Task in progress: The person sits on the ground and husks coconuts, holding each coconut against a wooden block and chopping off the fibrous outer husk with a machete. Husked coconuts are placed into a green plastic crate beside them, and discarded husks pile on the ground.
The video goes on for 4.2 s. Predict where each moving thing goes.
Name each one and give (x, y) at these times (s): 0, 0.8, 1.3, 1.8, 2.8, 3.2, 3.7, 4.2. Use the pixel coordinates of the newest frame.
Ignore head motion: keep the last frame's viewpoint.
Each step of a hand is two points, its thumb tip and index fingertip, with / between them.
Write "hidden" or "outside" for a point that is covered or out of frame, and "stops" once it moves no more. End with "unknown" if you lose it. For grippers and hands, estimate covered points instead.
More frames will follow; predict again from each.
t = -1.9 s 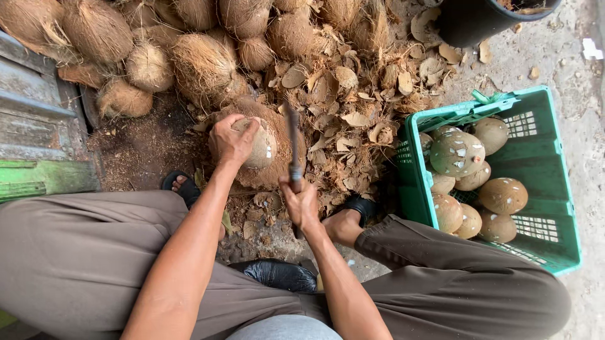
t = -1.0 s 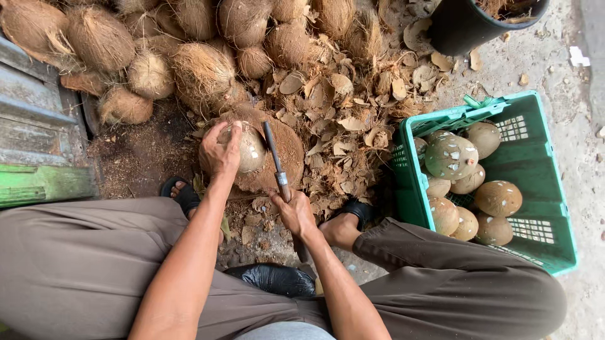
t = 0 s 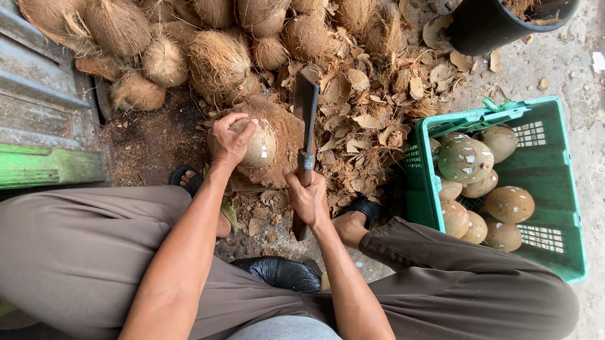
machete with wooden handle: (306, 158) (294, 162) (292, 171) (294, 173) (291, 168) (289, 171) (298, 168) (289, 172)
left hand: (254, 123)/(247, 121) (254, 126)/(245, 124) (245, 121)/(236, 128) (253, 122)/(256, 125) (252, 119)/(250, 124) (259, 120)/(256, 122) (254, 120)/(252, 121) (258, 124)/(233, 118)
right hand: (286, 173)/(292, 191) (279, 177)/(288, 192) (283, 183)/(293, 198) (285, 184)/(295, 198) (281, 181)/(289, 195) (283, 178)/(291, 195) (286, 183)/(300, 195) (278, 184)/(289, 196)

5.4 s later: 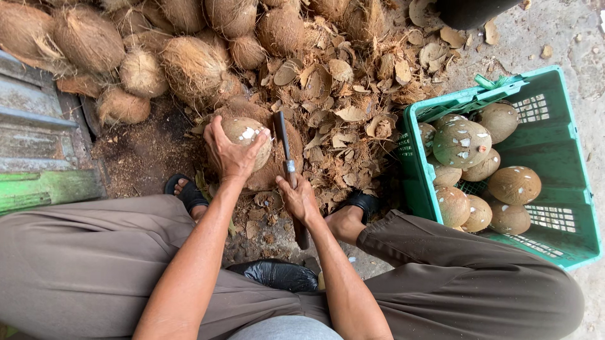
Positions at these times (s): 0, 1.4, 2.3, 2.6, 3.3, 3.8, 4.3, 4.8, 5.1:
left hand: (264, 132)/(220, 113) (253, 118)/(242, 111) (251, 120)/(237, 109) (253, 121)/(238, 110) (256, 136)/(218, 119) (255, 134)/(239, 111) (251, 139)/(232, 114) (246, 118)/(233, 114) (246, 119)/(231, 116)
right hand: (280, 178)/(288, 188) (280, 174)/(290, 191) (275, 175)/(283, 189) (272, 176)/(273, 185) (275, 180)/(288, 190) (279, 173)/(293, 191) (272, 179)/(287, 194) (275, 179)/(290, 196) (274, 176)/(280, 190)

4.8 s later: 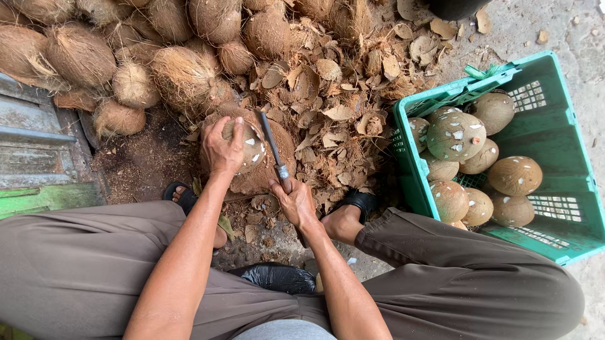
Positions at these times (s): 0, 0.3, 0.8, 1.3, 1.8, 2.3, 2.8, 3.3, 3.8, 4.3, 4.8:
machete with wooden handle: (282, 172) (279, 170) (284, 168) (288, 164) (291, 165) (290, 167) (295, 171) (288, 167) (288, 163) (288, 171) (299, 162)
left hand: (240, 123)/(227, 120) (240, 124)/(226, 122) (245, 127)/(231, 119) (245, 125)/(235, 118) (246, 132)/(232, 118) (245, 125)/(245, 128) (245, 123)/(247, 124) (244, 123)/(246, 129) (243, 128)/(241, 128) (243, 128)/(241, 129) (260, 143)/(242, 134)
right hand: (271, 182)/(288, 198) (270, 179)/(277, 193) (274, 179)/(288, 195) (279, 178)/(291, 195) (281, 178)/(292, 192) (281, 176)/(294, 191) (283, 177)/(290, 183) (277, 174)/(290, 190) (280, 176)/(291, 190) (279, 174)/(286, 188) (288, 171)/(301, 185)

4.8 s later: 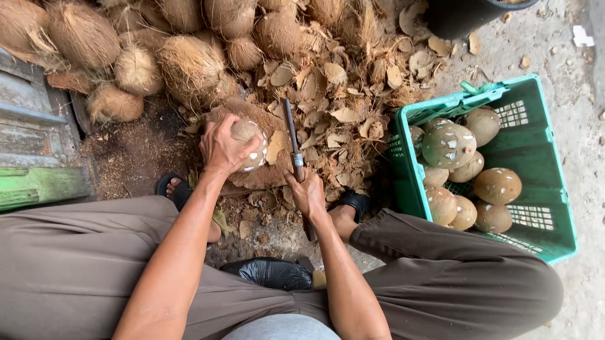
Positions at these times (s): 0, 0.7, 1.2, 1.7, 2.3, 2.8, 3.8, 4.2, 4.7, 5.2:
machete with wooden handle: (298, 161) (278, 165) (276, 167) (294, 167) (287, 169) (294, 166) (275, 161) (273, 160) (284, 163) (279, 177)
smooth pale coconut with white chips: (242, 144) (219, 145) (231, 157) (233, 149) (251, 151) (250, 150) (237, 131) (402, 155) (482, 197) (482, 197)
left hand: (260, 140)/(242, 129) (220, 128)/(202, 127) (223, 130)/(218, 135) (241, 140)/(217, 120) (247, 129)/(240, 126) (246, 122)/(240, 128) (237, 126)/(218, 115) (420, 152)/(391, 130) (277, 119)/(282, 120) (169, 113)/(155, 113)
right hand: (286, 169)/(298, 184) (268, 179)/(280, 191) (265, 179)/(276, 193) (286, 179)/(292, 190) (278, 179)/(288, 192) (287, 175)/(298, 188) (266, 175)/(275, 183) (262, 174)/(268, 179) (272, 175)/(282, 187) (260, 186)/(268, 196)

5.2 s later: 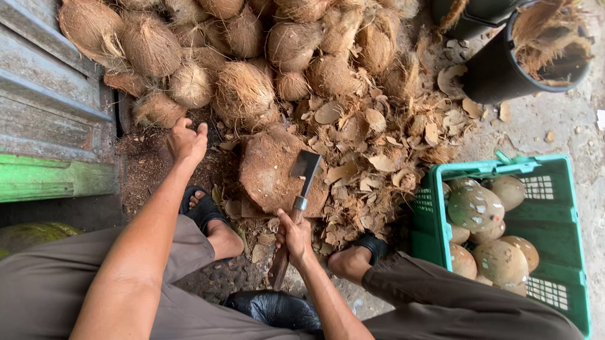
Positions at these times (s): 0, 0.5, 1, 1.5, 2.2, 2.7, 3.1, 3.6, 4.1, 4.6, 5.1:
machete with wooden handle: (300, 205) (297, 219) (297, 207) (328, 190) (302, 198) (328, 196) (384, 191) (347, 182) (317, 194) (314, 198) (313, 198)
large hairy brown coconut: (244, 93) (244, 90) (244, 100) (272, 172) (262, 168) (263, 169) (263, 169) (277, 171) stops
left hand: (204, 125)/(191, 122) (255, 78)/(228, 86) (251, 95)/(224, 68) (286, 169)/(272, 126) (253, 149)/(238, 143) (254, 149)/(238, 143) (258, 152)/(246, 143) (286, 171)/(252, 131) (277, 191)/(256, 127) (283, 193)/(258, 133) (284, 198)/(261, 136)
right hand: (280, 211)/(285, 222) (277, 224)/(278, 235) (279, 214)/(282, 223) (313, 199)/(316, 203) (293, 208)/(300, 222) (313, 207)/(318, 221) (366, 195)/(368, 208) (331, 192)/(336, 192) (306, 202)/(312, 216) (301, 210)/(307, 227) (301, 209)/(307, 220)

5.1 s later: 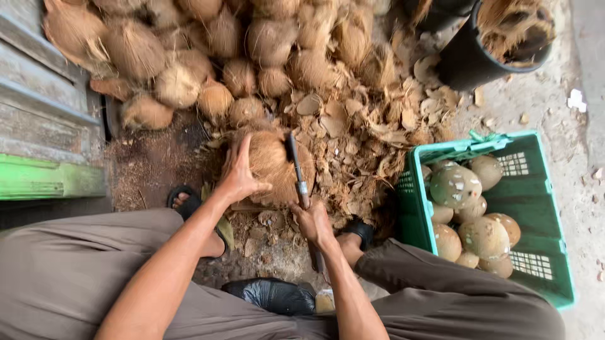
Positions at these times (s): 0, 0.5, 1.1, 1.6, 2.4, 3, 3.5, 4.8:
machete with wooden handle: (302, 190) (313, 179) (332, 171) (302, 183) (322, 177) (301, 194) (298, 197) (312, 179)
large hairy brown coconut: (263, 161) (261, 153) (265, 153) (264, 151) (269, 146) (263, 151) (249, 152) (259, 149)
left hand: (274, 191)/(247, 131) (267, 186)/(242, 126) (271, 190)/(254, 128) (275, 180)/(241, 125) (271, 128)/(256, 126) (264, 142)/(244, 135) (250, 131)/(209, 128) (262, 131)/(239, 131)
right hand: (291, 200)/(298, 212) (296, 190)/(302, 203) (309, 186)/(313, 198) (291, 199)/(298, 211) (307, 190)/(314, 205) (294, 211)/(295, 220) (288, 210)/(298, 223) (299, 191)/(304, 197)

